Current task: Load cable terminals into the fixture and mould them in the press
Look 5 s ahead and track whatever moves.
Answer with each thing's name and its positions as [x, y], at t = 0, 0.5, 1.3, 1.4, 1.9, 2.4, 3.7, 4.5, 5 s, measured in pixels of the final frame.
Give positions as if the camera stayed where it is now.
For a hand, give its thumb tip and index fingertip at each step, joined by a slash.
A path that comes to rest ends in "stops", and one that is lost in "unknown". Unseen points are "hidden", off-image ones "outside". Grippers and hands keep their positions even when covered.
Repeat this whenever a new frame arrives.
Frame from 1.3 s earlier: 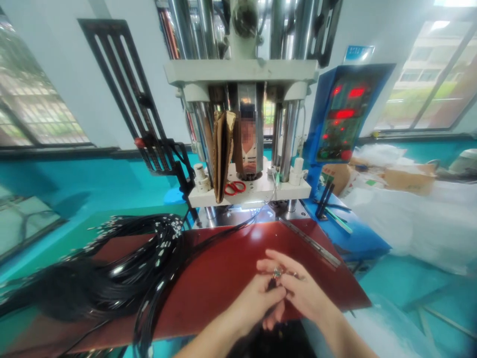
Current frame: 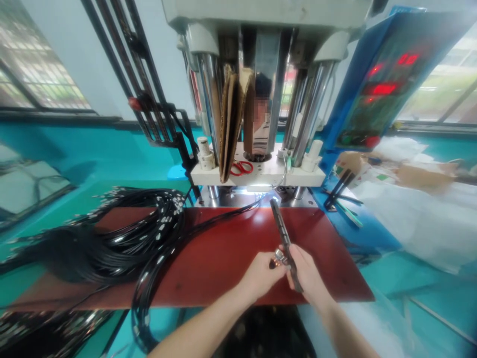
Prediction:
black cable bundle with bare metal terminals: [261, 283] [264, 284] [260, 291] [258, 291] [250, 298] [256, 301] [253, 296] [251, 296] [247, 295]
slotted metal fixture bar: [285, 244] [284, 242] [279, 246] [278, 245] [282, 247] [279, 248] stops
left hand: [286, 267]/[283, 275] [285, 262]/[285, 272] [284, 269]/[282, 270] [285, 267]/[284, 270] [272, 252]/[271, 258] [277, 253]/[277, 262] [276, 251]/[267, 257] [265, 245]/[262, 247] [266, 238]/[261, 251]
right hand: [290, 245]/[281, 250] [289, 248]/[283, 257] [284, 251]/[277, 242] [283, 251]/[276, 242] [287, 251]/[280, 243] [284, 252]/[276, 243] [282, 253]/[276, 245] stops

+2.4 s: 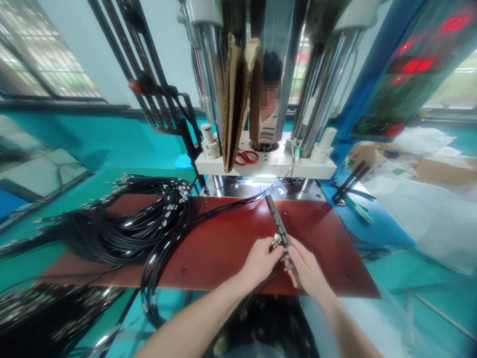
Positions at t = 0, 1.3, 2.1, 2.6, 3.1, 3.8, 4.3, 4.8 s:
black cable bundle with bare metal terminals: [259, 288] [255, 284] [253, 284] [249, 282] [249, 282] [253, 286] [246, 279] [246, 276]
left hand: [282, 245]/[281, 254] [280, 243]/[271, 248] [269, 236]/[266, 238] [270, 230]/[265, 242] [271, 230]/[268, 242] [271, 234]/[266, 239] [262, 225]/[260, 234] [270, 228]/[264, 240]

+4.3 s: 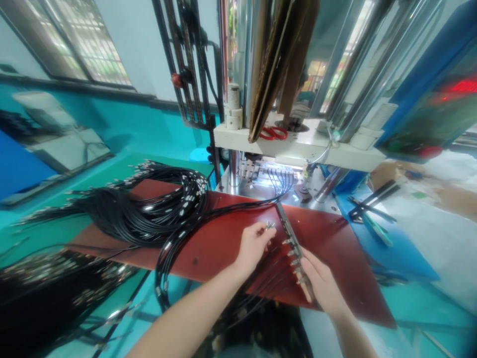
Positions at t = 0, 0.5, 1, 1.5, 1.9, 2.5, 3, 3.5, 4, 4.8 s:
black cable bundle with bare metal terminals: [257, 282] [258, 281] [257, 278] [255, 277] [256, 277] [259, 292] [250, 302] [255, 288] [257, 288] [253, 287]
slotted metal fixture bar: [295, 250] [293, 252] [293, 251] [294, 252] [292, 253] [286, 251] [282, 246] stops
left hand: [277, 231]/[274, 239] [286, 235]/[278, 246] [277, 226]/[276, 237] [270, 226]/[270, 234] [278, 232]/[271, 238] [284, 247]/[285, 247] [294, 271]/[293, 269] [285, 246]/[285, 252] [286, 260]/[284, 262] [286, 256]/[288, 261]

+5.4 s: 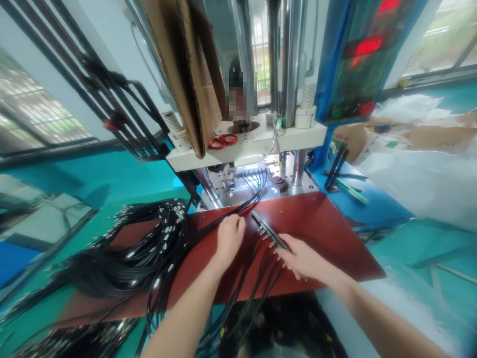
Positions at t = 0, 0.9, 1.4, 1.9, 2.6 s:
black cable bundle with bare metal terminals: [252, 278] [262, 244] stops
slotted metal fixture bar: [251, 172] hidden hidden [260, 172] [291, 195]
black cable bundle with moulded ends: [224, 217] [225, 228] [227, 227] [266, 210] [293, 238]
left hand: [241, 220]/[242, 228] [247, 211]/[248, 209] [246, 210]/[249, 209] [262, 221]/[263, 219] [303, 245]/[301, 259]

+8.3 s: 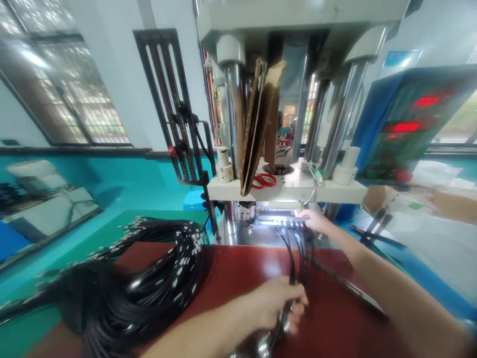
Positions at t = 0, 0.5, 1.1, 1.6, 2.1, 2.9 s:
black cable bundle with bare metal terminals: [292, 278] [269, 248] [275, 254] stops
left hand: [309, 288]/[307, 301] [284, 235]/[282, 241] [268, 223]/[271, 216] [256, 228]/[267, 218] [273, 221]/[280, 219] [288, 222]/[287, 212]

